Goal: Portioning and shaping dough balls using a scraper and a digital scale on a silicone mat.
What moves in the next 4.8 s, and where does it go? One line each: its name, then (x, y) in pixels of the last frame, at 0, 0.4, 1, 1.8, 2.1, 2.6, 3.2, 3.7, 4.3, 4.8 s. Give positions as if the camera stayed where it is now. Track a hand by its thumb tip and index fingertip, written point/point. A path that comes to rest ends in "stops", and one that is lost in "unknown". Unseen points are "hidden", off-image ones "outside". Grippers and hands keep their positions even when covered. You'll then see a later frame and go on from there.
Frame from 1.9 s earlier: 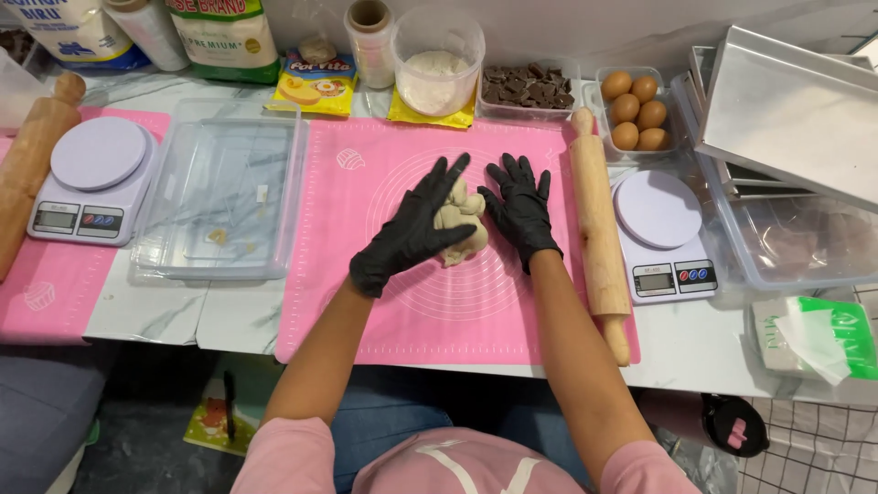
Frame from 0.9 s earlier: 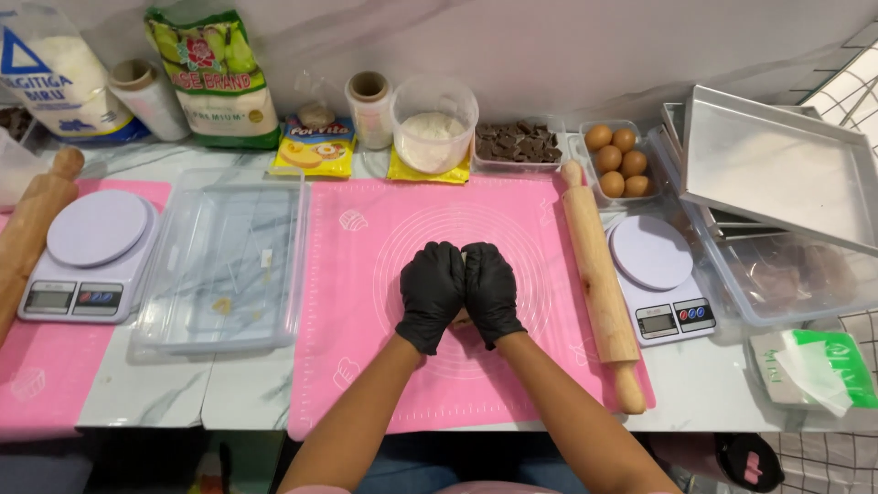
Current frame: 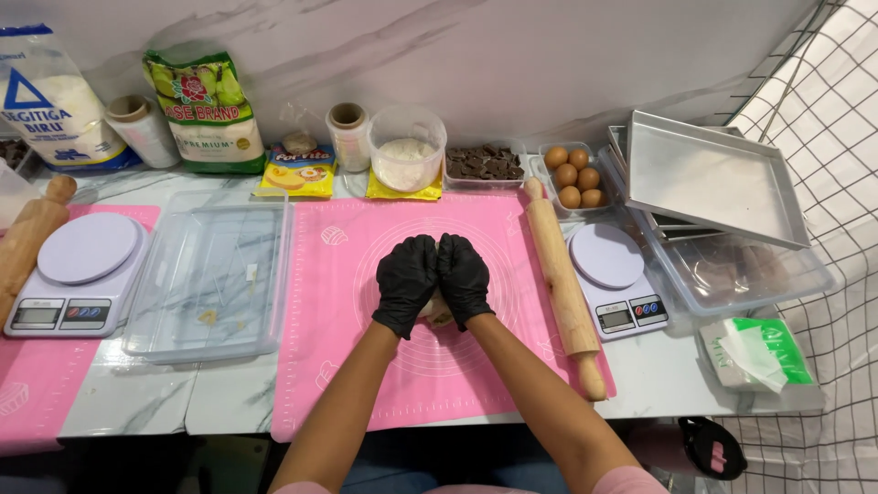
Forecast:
pale dough lump: (435, 296) (434, 280) (436, 289) (435, 289) (435, 302) (430, 305) (427, 262) (419, 279) (538, 262) (527, 269)
left hand: (433, 248)/(427, 255) (430, 267)/(433, 246) (434, 249)/(421, 257) (438, 236)/(430, 244) (431, 261)/(425, 269) (422, 289)/(400, 277) (357, 250)/(331, 228) (345, 239)/(331, 218) (318, 199)/(320, 204) (321, 187)/(326, 197)
right hand: (442, 240)/(444, 248) (446, 264)/(437, 261) (422, 232)/(423, 237) (434, 236)/(438, 257) (434, 247)/(441, 268) (433, 302)/(434, 268) (441, 268)/(444, 240) (431, 303)/(438, 264) (541, 267)/(561, 245) (531, 277)/(554, 253)

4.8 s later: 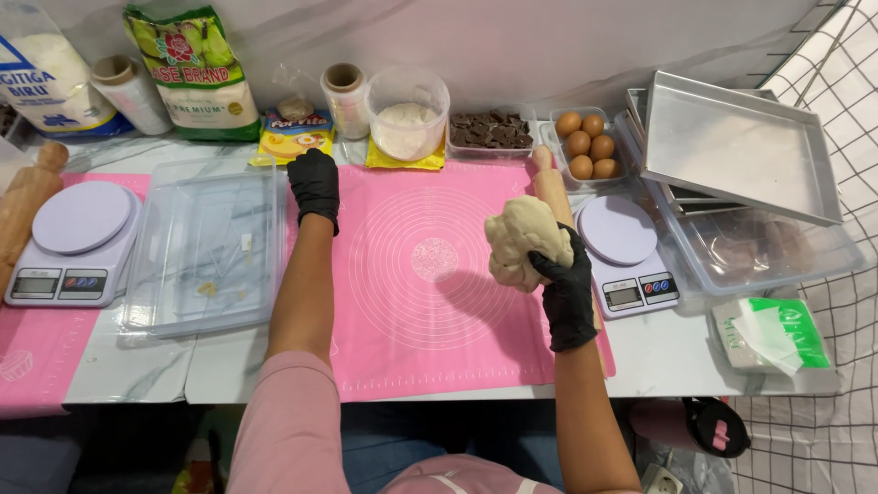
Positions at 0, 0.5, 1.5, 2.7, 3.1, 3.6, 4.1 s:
pale dough lump: (525, 243) (436, 234) (435, 253) (442, 257) (440, 255) (426, 252) (425, 238)
left hand: (314, 154)/(320, 165) (429, 182)/(436, 177) (435, 220)/(427, 233) (441, 222)/(433, 233) (432, 206)/(429, 231) (395, 184)/(422, 207) (402, 183)/(420, 198)
right hand: (529, 251)/(555, 226) (433, 240)/(432, 209) (435, 225)/(444, 233) (438, 214)/(447, 233) (432, 210)/(448, 230) (437, 211)/(453, 235) (440, 205)/(456, 221)

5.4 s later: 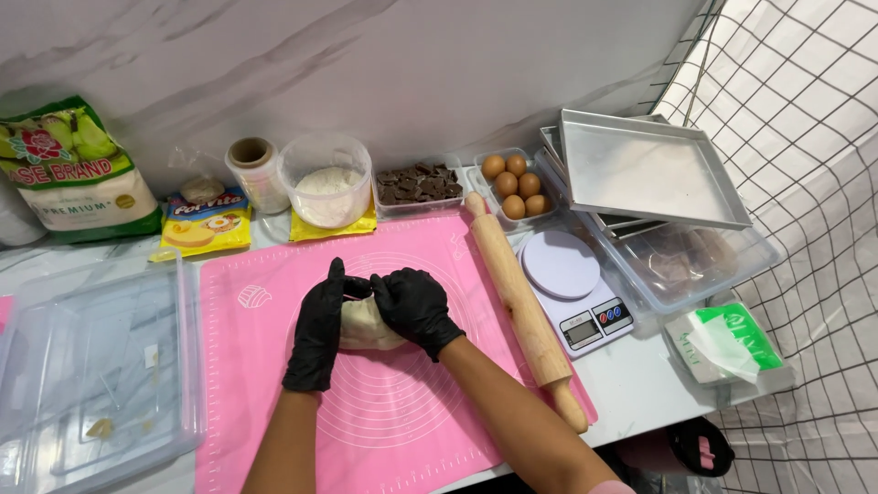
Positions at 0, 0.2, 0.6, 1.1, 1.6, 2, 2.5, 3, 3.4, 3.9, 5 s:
pale dough lump: (366, 324) (363, 322) (364, 323) (377, 321) (374, 329) (360, 330) (374, 314) (384, 352) (387, 349) (367, 352) (373, 331)
left hand: (348, 273)/(369, 283) (353, 292)/(360, 296) (345, 279)/(343, 302) (357, 278)/(351, 285) (353, 280)/(351, 310) (357, 276)/(362, 286) (387, 302)/(369, 301) (361, 271)/(356, 298) (373, 264)/(365, 283) (374, 310)/(366, 301) (370, 287)/(361, 279)
right hand: (374, 280)/(393, 303) (370, 293)/(390, 310) (365, 288)/(383, 301) (376, 269)/(384, 289) (368, 284)/(388, 299) (371, 286)/(389, 293) (372, 282)/(383, 284) (376, 302)/(390, 310) (372, 291)/(391, 305) (364, 300)/(385, 313) (370, 295)/(378, 292)

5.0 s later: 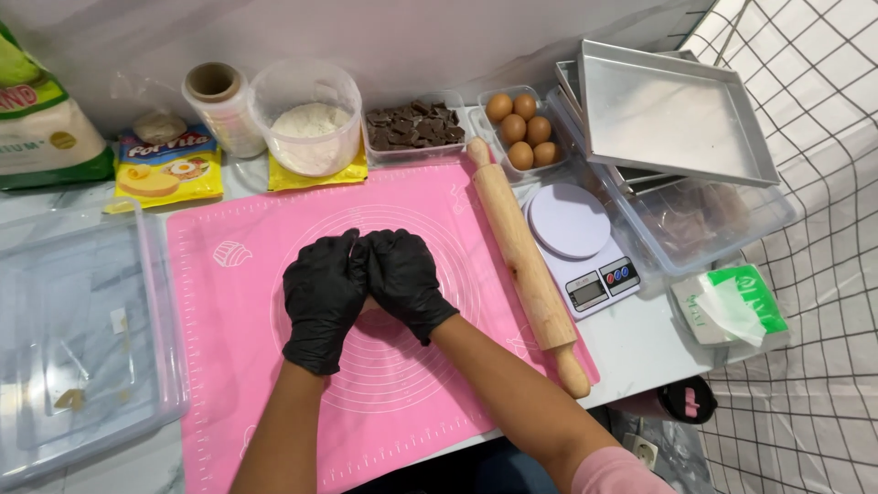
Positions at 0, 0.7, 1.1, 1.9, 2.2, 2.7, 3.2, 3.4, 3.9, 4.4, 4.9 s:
pale dough lump: (368, 295) (364, 285) (366, 289) (366, 304) (365, 294) (364, 282) (377, 314) (380, 313) (374, 310) (380, 302) (372, 279)
left hand: (364, 247)/(352, 238) (348, 241)/(345, 268) (364, 238)/(351, 268) (344, 248)/(343, 278) (340, 237)/(344, 274) (354, 247)/(334, 274) (329, 230)/(329, 256) (353, 237)/(349, 254) (317, 243)/(339, 258) (375, 264)/(366, 278) (358, 232)/(356, 254)
right hand: (363, 256)/(372, 252) (356, 255)/(368, 250) (360, 250)/(375, 257) (359, 253)/(376, 268) (364, 234)/(381, 264) (375, 240)/(387, 258) (364, 237)/(363, 233) (346, 250)/(342, 229) (416, 215)/(388, 214) (392, 274)/(393, 254) (368, 240)/(386, 251)

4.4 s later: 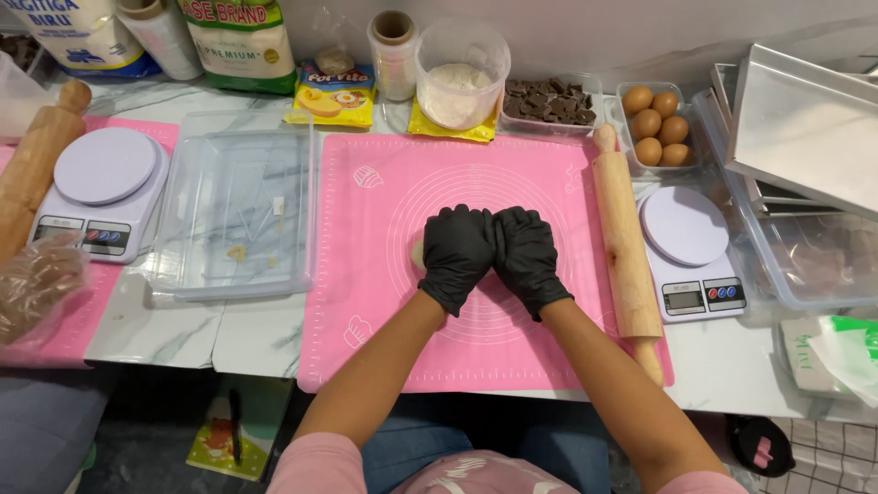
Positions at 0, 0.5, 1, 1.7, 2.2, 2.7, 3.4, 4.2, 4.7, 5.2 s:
pale dough lump: (480, 252) (478, 230) (476, 245) (465, 218) (448, 207) (461, 190) (479, 244) (474, 218) (477, 219) (475, 201)
left hand: (490, 214)/(477, 226) (481, 183)/(470, 205) (469, 204)/(462, 212) (462, 171)/(451, 186) (421, 178)/(432, 172) (361, 171)/(385, 153) (463, 204)/(464, 203) (446, 178)/(438, 205) (489, 198)/(475, 195) (493, 226)/(482, 172)
right hand: (495, 233)/(500, 216) (486, 194)/(495, 210) (474, 237)/(472, 201) (459, 210)/(465, 177) (448, 227)/(452, 178) (453, 189)/(471, 171) (459, 265)/(460, 221) (471, 181)/(466, 185) (489, 184)/(498, 197) (495, 163)/(496, 194)

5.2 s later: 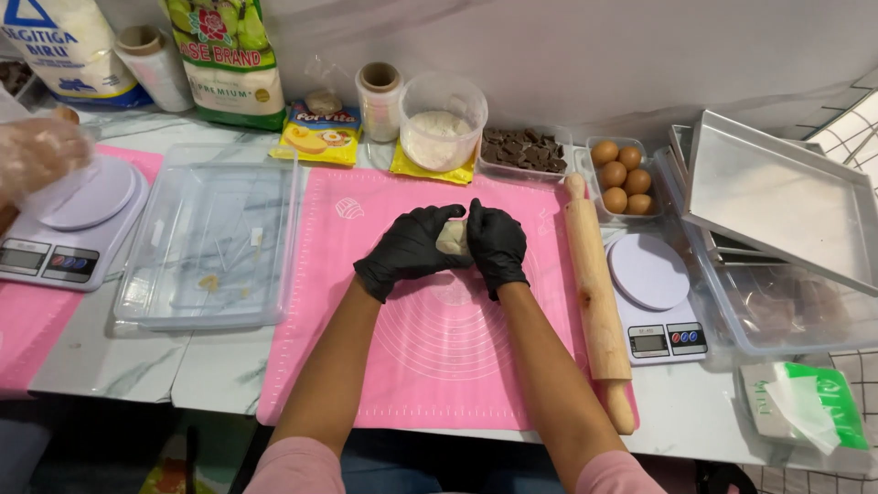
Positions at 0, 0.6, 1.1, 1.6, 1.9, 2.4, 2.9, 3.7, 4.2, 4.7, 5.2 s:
pale dough lump: (454, 237) (433, 268) (437, 270) (443, 260) (433, 262) (424, 232) (437, 279) (436, 283) (429, 282) stops
left hand: (470, 261)/(461, 210) (443, 287)/(442, 236) (451, 234)/(434, 236) (450, 211)/(439, 224) (432, 301)/(424, 226) (422, 245)/(414, 205) (414, 302)/(409, 250) (404, 234)/(416, 228) (356, 220)/(408, 214) (408, 249)/(413, 243) (428, 255)/(411, 267)
right hand: (474, 202)/(475, 231) (452, 232)/(465, 244) (455, 218)/(460, 228) (450, 209)/(450, 221) (442, 296)/(445, 234) (447, 253)/(441, 212) (473, 253)/(476, 219) (538, 216)/(499, 208) (518, 228)/(467, 222) (464, 252)/(457, 234) (435, 273)/(434, 255)

